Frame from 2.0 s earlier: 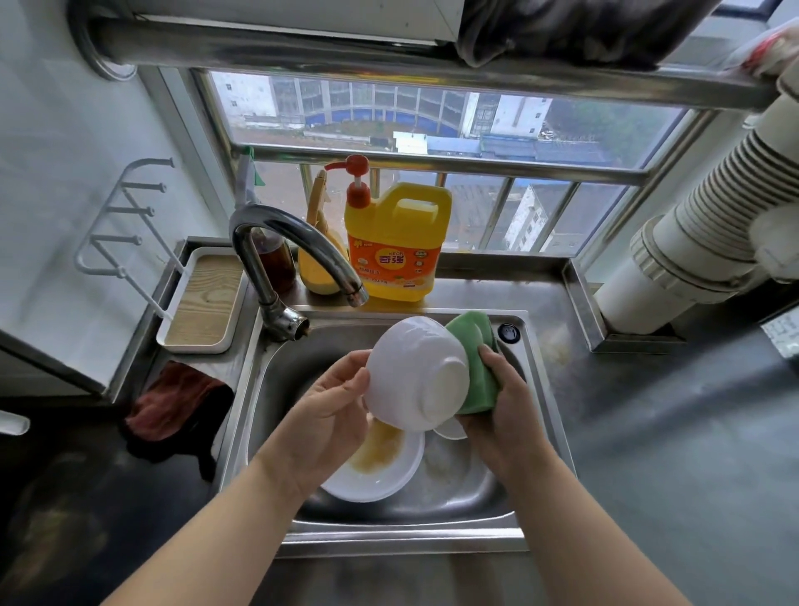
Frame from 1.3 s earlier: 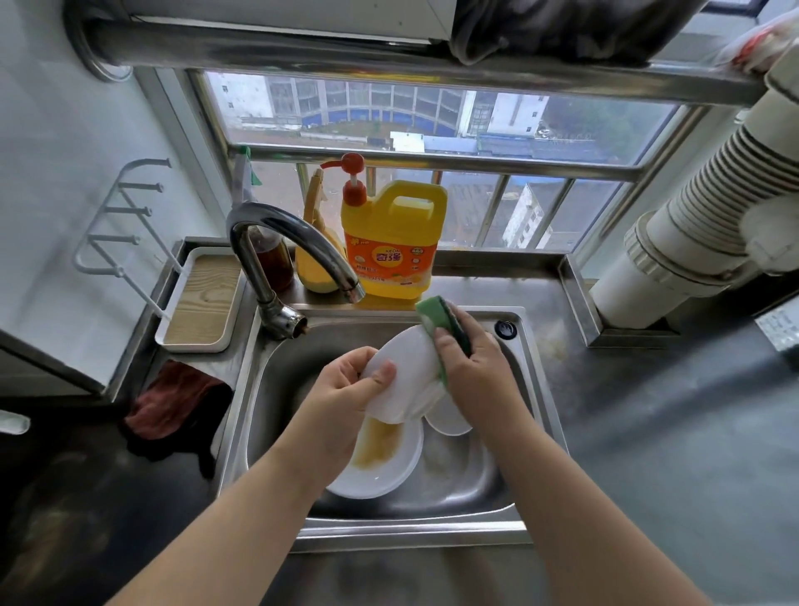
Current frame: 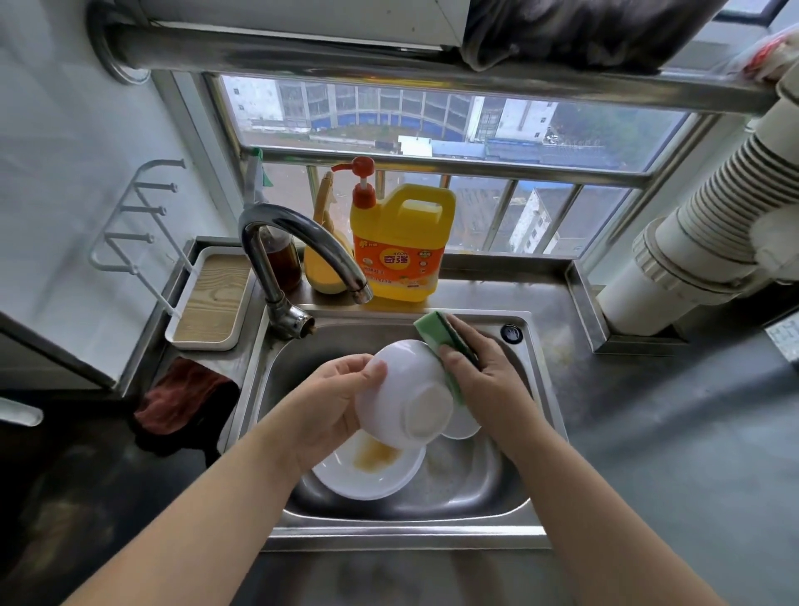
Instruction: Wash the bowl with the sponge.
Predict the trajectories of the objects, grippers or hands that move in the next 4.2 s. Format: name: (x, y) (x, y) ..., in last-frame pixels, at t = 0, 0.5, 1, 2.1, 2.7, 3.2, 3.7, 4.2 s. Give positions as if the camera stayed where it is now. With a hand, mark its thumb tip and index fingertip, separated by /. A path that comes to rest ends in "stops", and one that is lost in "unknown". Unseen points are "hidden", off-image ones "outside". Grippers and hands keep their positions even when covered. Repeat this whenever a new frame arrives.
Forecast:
small white bowl: (404, 394) (387, 389) (384, 396) (377, 381) (404, 373) (394, 394) (393, 382) (383, 376)
green sponge: (446, 346) (447, 372) (427, 357) (413, 340) (468, 359) (419, 350) (435, 335) (432, 375)
left hand: (393, 362)/(402, 375) (361, 362)/(384, 364) (358, 367)/(384, 368) (376, 373)/(375, 377) (374, 395)/(380, 358) (394, 373)/(398, 380) (373, 372)/(378, 382) (360, 364)/(386, 364)
right hand: (440, 343)/(436, 310) (433, 381)/(449, 328) (416, 373)/(425, 323) (404, 346)/(415, 305) (460, 351)/(435, 344) (407, 359)/(414, 309) (424, 334)/(428, 310) (420, 375)/(455, 335)

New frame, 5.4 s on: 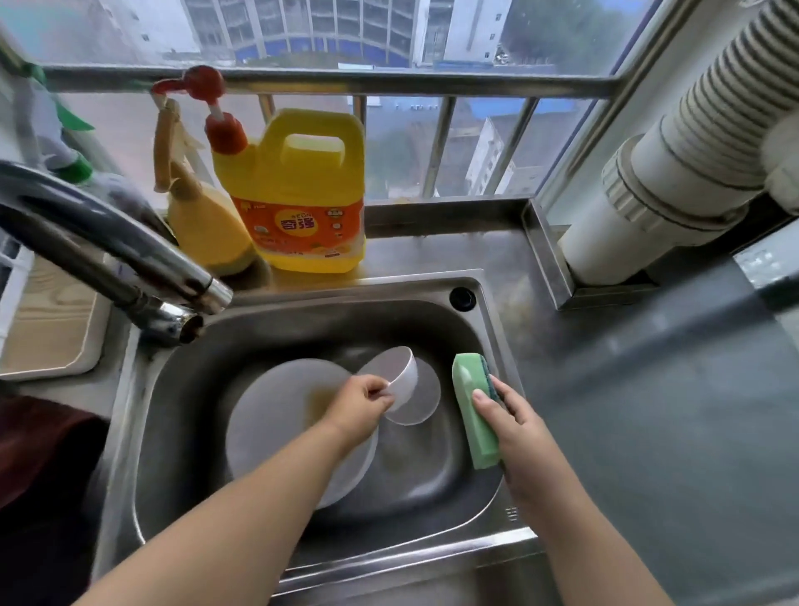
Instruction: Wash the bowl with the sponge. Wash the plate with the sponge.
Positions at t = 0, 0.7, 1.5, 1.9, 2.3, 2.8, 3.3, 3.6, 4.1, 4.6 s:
small white bowl: (388, 377) (402, 378) (409, 376) stops
green sponge: (477, 409) (456, 400) (366, 424) (371, 429) (416, 430) (439, 446) (420, 462) (322, 484) (336, 441) (329, 454)
white plate: (300, 427) (300, 427) (306, 432) (306, 438) (298, 450) (325, 452) (322, 451) (292, 431) (276, 443) (265, 447)
left hand: (391, 399)/(395, 395) (411, 402)/(408, 402) (242, 450)/(232, 445) (240, 463)/(246, 447) (224, 460)/(235, 441) (264, 433)/(267, 426) (257, 443)/(255, 418) (240, 492)/(249, 467) (221, 512)/(222, 454) (213, 531)/(223, 456)
right hand: (468, 393)/(475, 371) (449, 388)/(451, 369) (355, 418)/(362, 397) (360, 420)/(368, 398) (405, 419)/(415, 396) (428, 435)/(439, 407) (406, 452)/(417, 418) (309, 492)/(329, 425) (336, 463)/(331, 407) (335, 476)/(313, 423)

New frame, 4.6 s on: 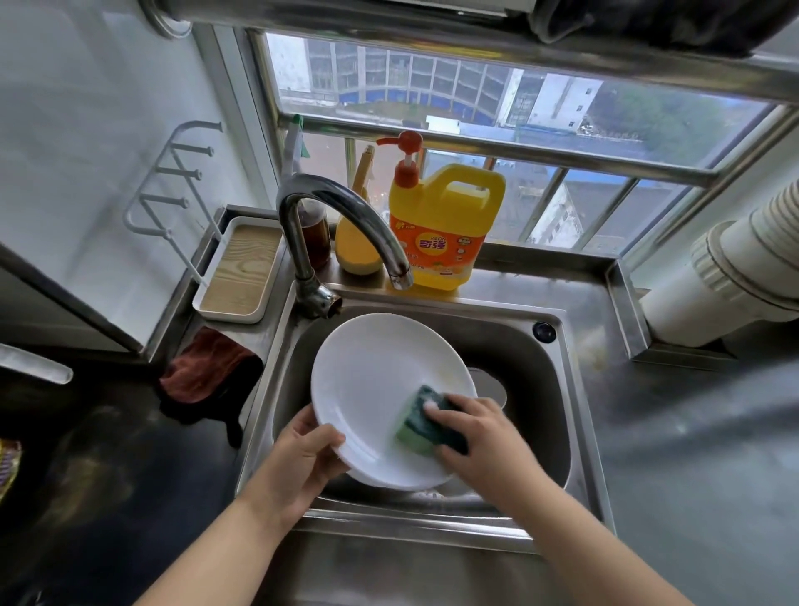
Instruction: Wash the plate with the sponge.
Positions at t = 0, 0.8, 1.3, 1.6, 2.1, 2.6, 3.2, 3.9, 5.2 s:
green sponge: (431, 422) (410, 359) (452, 382) (414, 428) (427, 402) (442, 382) (458, 382) (431, 409) (409, 409)
white plate: (392, 400) (417, 386) (396, 371) (392, 370) (397, 365) (402, 371) (411, 347) (398, 381) (400, 357)
left hand: (353, 447)/(356, 401) (374, 426)/(381, 387) (358, 416)/(361, 380) (346, 417)/(351, 381) (348, 403)/(356, 373) (343, 399)/(358, 373) (376, 375)/(387, 348) (365, 438)/(378, 380) (362, 411)/(374, 359)
right hand: (433, 440)/(421, 396) (408, 373)/(414, 334) (447, 392)/(451, 353) (418, 446)/(408, 405) (429, 420)/(420, 380) (443, 406)/(435, 368) (448, 388)/(463, 354) (430, 421)/(422, 376) (424, 434)/(401, 398)

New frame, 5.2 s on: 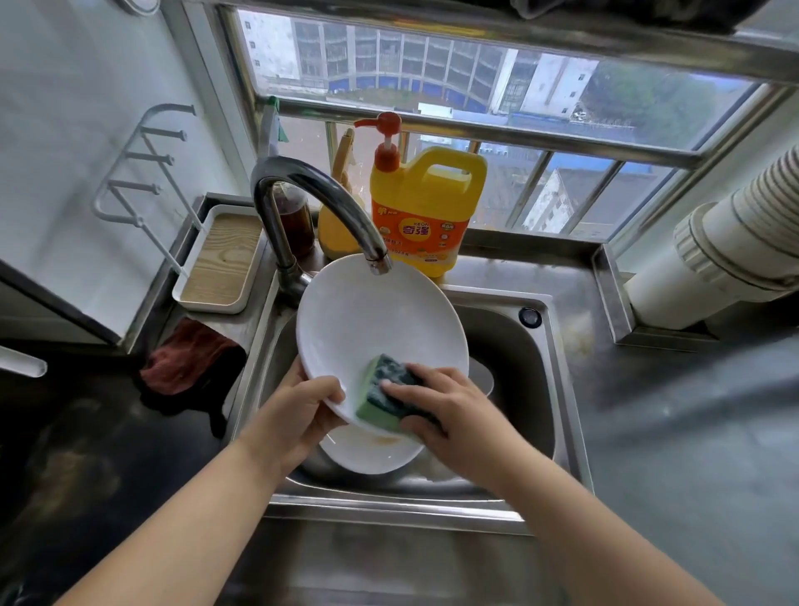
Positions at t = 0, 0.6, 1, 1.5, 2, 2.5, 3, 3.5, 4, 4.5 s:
green sponge: (391, 395) (442, 352) (430, 381) (439, 369) (437, 379) (431, 365) (452, 341) (427, 376) (393, 318) (427, 313)
white plate: (381, 344) (396, 376) (377, 380) (391, 334) (384, 363) (387, 366) (400, 384) (385, 370) (408, 397) (402, 383)
left hand: (342, 398)/(356, 346) (346, 411)/(365, 359) (320, 400)/(346, 359) (350, 355)/(362, 333) (356, 419)/(359, 355) (348, 414)/(363, 355) (338, 417)/(364, 364) (339, 417)/(361, 361) (357, 434)/(380, 373) (356, 430)/(369, 361)
right hand: (406, 419)/(383, 385) (442, 360)/(439, 323) (421, 394)/(415, 356) (424, 372)/(438, 336) (431, 393)/(438, 345) (440, 383)/(428, 339) (467, 364)/(446, 326) (434, 400)/(421, 358) (394, 331)/(400, 292) (425, 323)/(433, 287)

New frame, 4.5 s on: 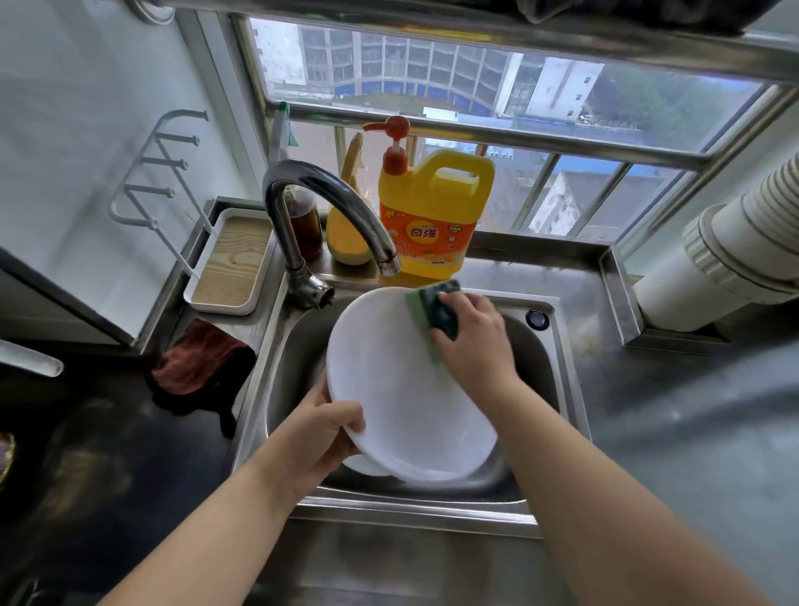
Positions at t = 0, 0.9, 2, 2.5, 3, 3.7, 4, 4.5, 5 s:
green sponge: (434, 315) (457, 356) (383, 318) (463, 366) (432, 394) (444, 455) (450, 440) (465, 423) (466, 351)
white plate: (411, 384) (395, 372) (407, 400) (391, 383) (380, 359) (395, 363) (415, 367) (434, 368) (420, 386)
left hand: (366, 430)/(378, 362) (353, 417)/(364, 362) (360, 439)/(377, 377) (346, 420)/(355, 364) (334, 383)/(339, 350) (325, 352)/(350, 353) (366, 381)/(340, 328) (406, 410)/(423, 401) (386, 348)/(403, 357)
right hand: (433, 325)/(440, 289) (461, 368)/(456, 328) (386, 333)/(389, 293) (460, 381)/(466, 343) (437, 416)/(423, 372) (451, 464)/(425, 392) (455, 451)/(438, 398) (470, 424)/(451, 399) (462, 367)/(475, 301)

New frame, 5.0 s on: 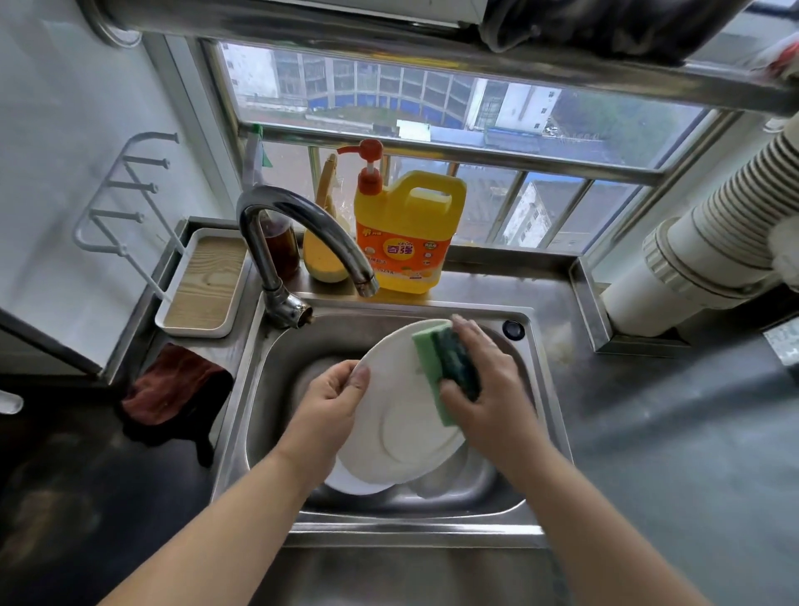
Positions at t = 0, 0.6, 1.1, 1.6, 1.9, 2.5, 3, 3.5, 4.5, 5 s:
green sponge: (446, 367) (387, 339) (413, 323) (437, 328) (397, 327) (474, 358) (462, 317) (432, 319) (402, 314) (411, 311)
white plate: (402, 404) (395, 419) (393, 408) (406, 405) (404, 422) (407, 380) (418, 395) (408, 402) (387, 395) (374, 392)
left hand: (367, 368)/(384, 375) (367, 362)/(388, 371) (365, 359)/(387, 373) (369, 366)/(392, 379) (372, 364)/(396, 373) (362, 392)/(367, 389) (362, 336)/(380, 348) (369, 353)/(390, 375) (345, 351)/(360, 385) (331, 350)/(343, 387)
right hand: (442, 383)/(452, 317) (376, 358)/(380, 311) (408, 334)/(420, 295) (436, 317)/(446, 292) (390, 334)/(398, 288) (466, 342)/(475, 324) (447, 316)/(457, 276) (419, 322)/(433, 289) (394, 321)/(406, 282) (404, 312)/(421, 283)

